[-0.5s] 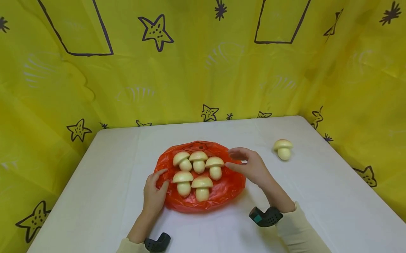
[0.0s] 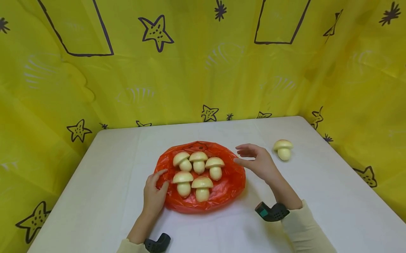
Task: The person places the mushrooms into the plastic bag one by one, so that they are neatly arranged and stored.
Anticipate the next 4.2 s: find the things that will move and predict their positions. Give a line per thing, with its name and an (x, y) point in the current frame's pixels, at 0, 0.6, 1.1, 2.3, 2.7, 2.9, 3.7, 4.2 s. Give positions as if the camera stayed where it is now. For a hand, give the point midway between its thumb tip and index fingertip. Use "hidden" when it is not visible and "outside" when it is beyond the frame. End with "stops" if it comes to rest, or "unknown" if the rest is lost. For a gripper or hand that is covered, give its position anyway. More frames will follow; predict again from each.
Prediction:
right hand: (239, 154) (256, 146) (272, 139) (294, 137) (294, 141) (292, 142) (283, 144) (283, 144)

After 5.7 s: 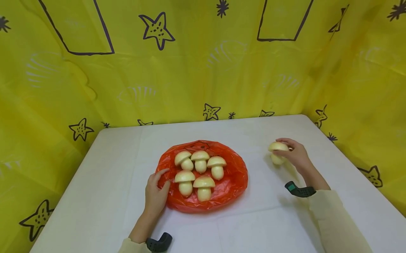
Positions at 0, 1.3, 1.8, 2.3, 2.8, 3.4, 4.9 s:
cream toy mushroom: (278, 153) (266, 157) (258, 159) (241, 166) (229, 173) (225, 175) (220, 183)
right hand: (279, 146) (266, 150) (258, 153) (241, 160) (228, 169) (223, 171) (220, 179)

